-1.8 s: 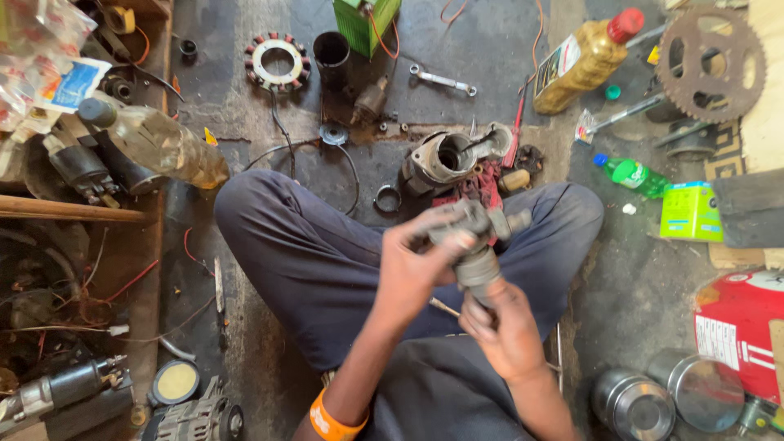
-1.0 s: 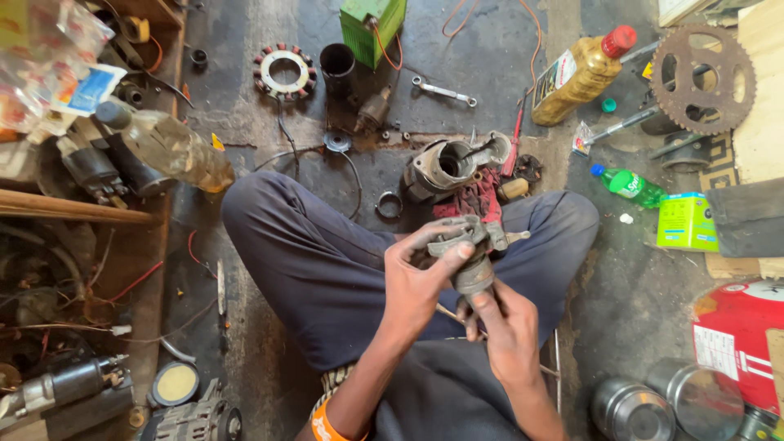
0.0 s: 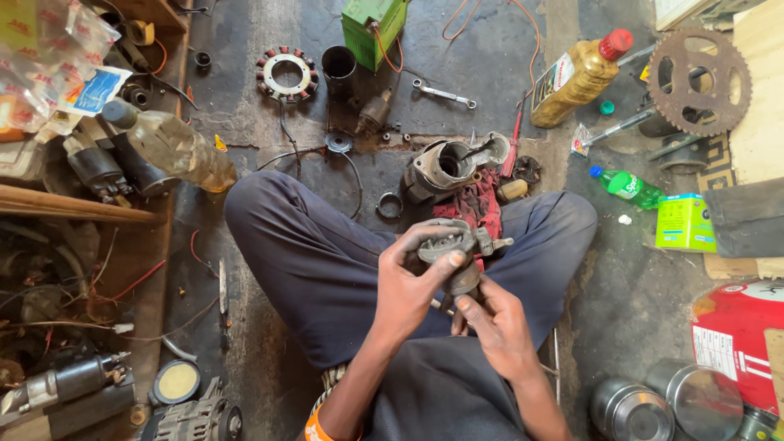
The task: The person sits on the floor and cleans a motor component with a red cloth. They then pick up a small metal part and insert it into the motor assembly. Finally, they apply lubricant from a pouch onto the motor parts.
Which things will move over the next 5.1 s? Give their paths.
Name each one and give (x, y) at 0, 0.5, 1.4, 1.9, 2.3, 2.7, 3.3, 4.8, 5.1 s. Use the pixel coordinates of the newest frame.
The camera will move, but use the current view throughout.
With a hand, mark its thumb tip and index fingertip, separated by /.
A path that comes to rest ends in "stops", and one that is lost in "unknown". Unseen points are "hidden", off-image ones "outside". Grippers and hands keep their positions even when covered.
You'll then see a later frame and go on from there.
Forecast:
grey starter drive gear assembly: (453, 255) (445, 186) (460, 154) (458, 162) (460, 164) (469, 172) stops
red cloth: (475, 205) (475, 205) (475, 205) (475, 205) (475, 205) (486, 218) (463, 250) (380, 224) (380, 229)
left hand: (457, 255)/(455, 233) (470, 202)/(449, 157) (482, 172)/(459, 127) (465, 180)/(452, 131) (447, 200)/(449, 132) (441, 235)/(430, 218) (448, 242)/(454, 256) (425, 233)/(432, 237) (432, 233)/(437, 235)
right hand: (462, 298)/(454, 291) (508, 232)/(521, 182) (528, 239)/(514, 222) (533, 203)/(521, 186) (522, 223)/(512, 214) (458, 248)/(459, 240) (492, 258)/(495, 229) (445, 265)/(450, 263) (449, 210)/(460, 159)

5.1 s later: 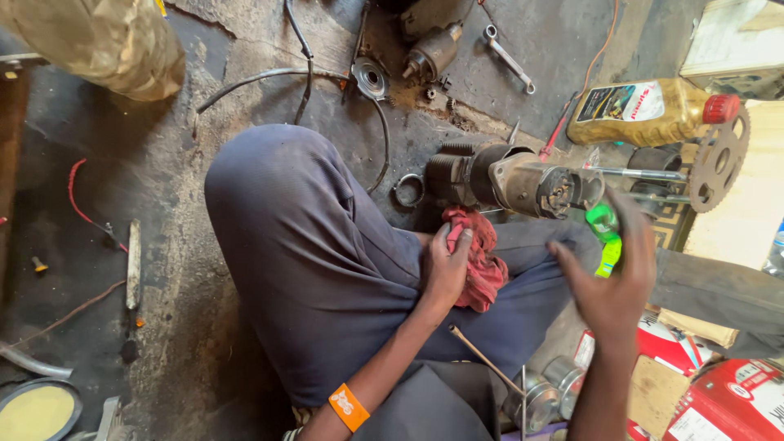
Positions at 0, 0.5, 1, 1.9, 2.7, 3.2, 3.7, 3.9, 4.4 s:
red cloth: (475, 257) (473, 254) (472, 258) (622, 299) (496, 278) (480, 270) (501, 281) (514, 289) (468, 283)
left hand: (466, 231)/(462, 229) (466, 228)/(463, 230) (464, 231)/(457, 228) (528, 300)/(521, 270) (487, 258)/(489, 255) (478, 252)/(462, 255) (501, 275)/(476, 248) (521, 304)/(487, 250) (483, 73)/(488, 24)
right hand: (550, 245)/(608, 198) (545, 221)/(562, 154) (644, 173)/(690, 132) (688, 283)/(669, 266) (485, 308)/(477, 296) (472, 299)/(468, 299) (541, 328)/(545, 327) (555, 303)/(555, 298) (553, 290)/(551, 293)

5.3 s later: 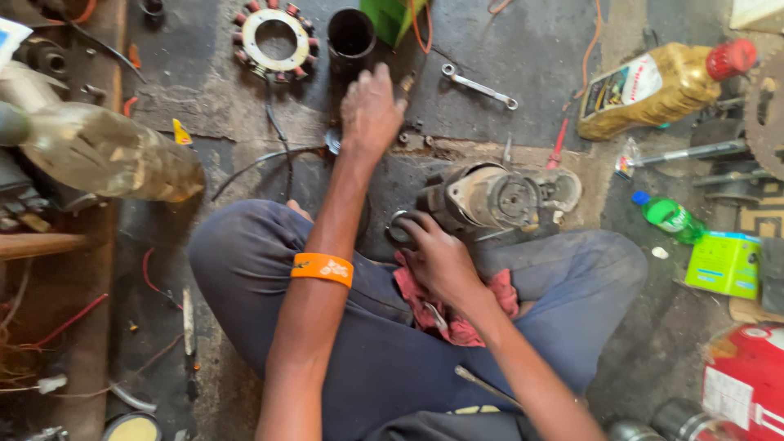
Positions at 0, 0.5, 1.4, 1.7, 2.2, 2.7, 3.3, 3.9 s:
metal ring gear: (402, 229) (464, 270) (543, 250) (569, 247) (536, 200) (509, 197) (507, 197) (516, 196)
left hand: (404, 104)/(382, 75) (415, 103)/(392, 81) (415, 109)/(394, 88) (415, 108)/(394, 88) (415, 112)/(396, 92) (417, 114)/(399, 93) stops
right hand: (412, 259)/(408, 226) (473, 291)/(451, 249) (508, 266)/(547, 219) (526, 252)/(568, 212) (521, 228)/(547, 176) (512, 227)/(517, 162) (515, 217)/(526, 173) (501, 211)/(564, 125)

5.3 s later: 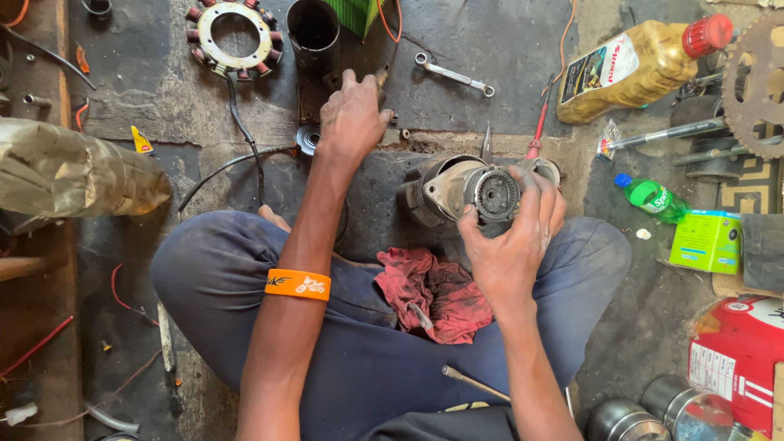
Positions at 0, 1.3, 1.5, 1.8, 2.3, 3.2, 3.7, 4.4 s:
left hand: (390, 115)/(371, 89) (470, 157)/(475, 117) (467, 222)/(506, 153) (465, 216)/(504, 157) (471, 224)/(507, 158) (316, 57)/(300, 16) (359, 95)/(359, 82) (393, 112)/(392, 114)
right hand: (471, 210)/(511, 170) (497, 231)/(525, 181) (491, 227)/(524, 179) (492, 229)/(527, 180) (494, 228)/(529, 181) (493, 230)/(526, 184) (490, 228)/(518, 185) (493, 228)/(517, 192)

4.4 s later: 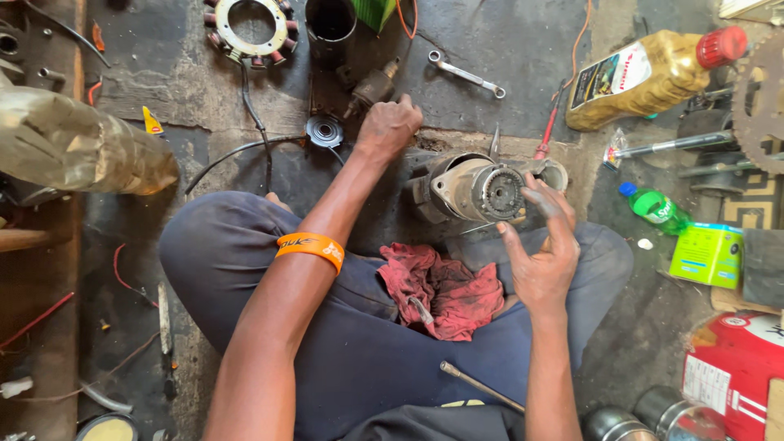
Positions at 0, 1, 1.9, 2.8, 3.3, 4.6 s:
left hand: (405, 113)/(404, 115) (538, 239)/(544, 220) (490, 162)/(500, 141) (490, 161)/(500, 143) (490, 161)/(501, 156) (497, 155)/(507, 127)
right hand: (499, 226)/(524, 191) (546, 231)/(549, 221) (522, 219)/(534, 197) (529, 218)/(528, 200) (529, 215)/(533, 197) (521, 176)/(518, 154)

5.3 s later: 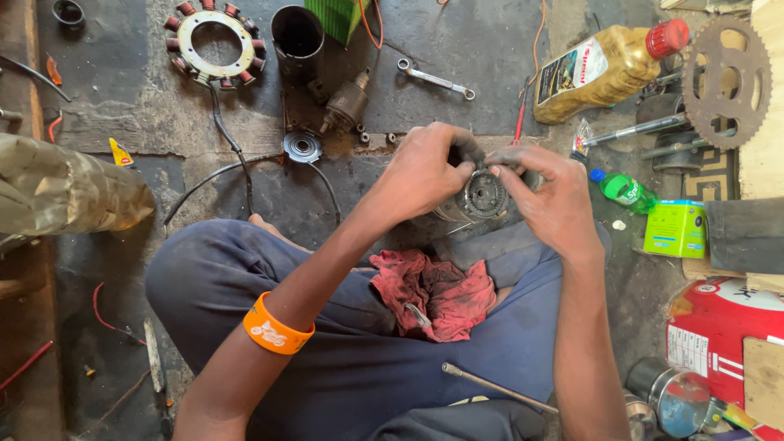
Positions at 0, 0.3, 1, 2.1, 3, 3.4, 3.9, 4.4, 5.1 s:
rusty cylindrical motor armature: (345, 103) (345, 103) hidden (360, 77) (347, 94) stops
left hand: (469, 166)/(474, 155) (460, 209)/(472, 160) (324, 36)/(306, 30) (296, 18)/(271, 19) (300, 29)/outside (310, 34)/(280, 2) (415, 153)/(402, 140) (452, 197)/(448, 168) (453, 204)/(462, 149)
right hand: (497, 171)/(496, 158) (510, 176)/(501, 144) (324, 233)/(317, 212) (383, 88)/(394, 71) (317, 122)/(333, 93) (311, 111)/(324, 92) (415, 263)/(416, 248) (470, 224)/(478, 212) (464, 216)/(497, 191)

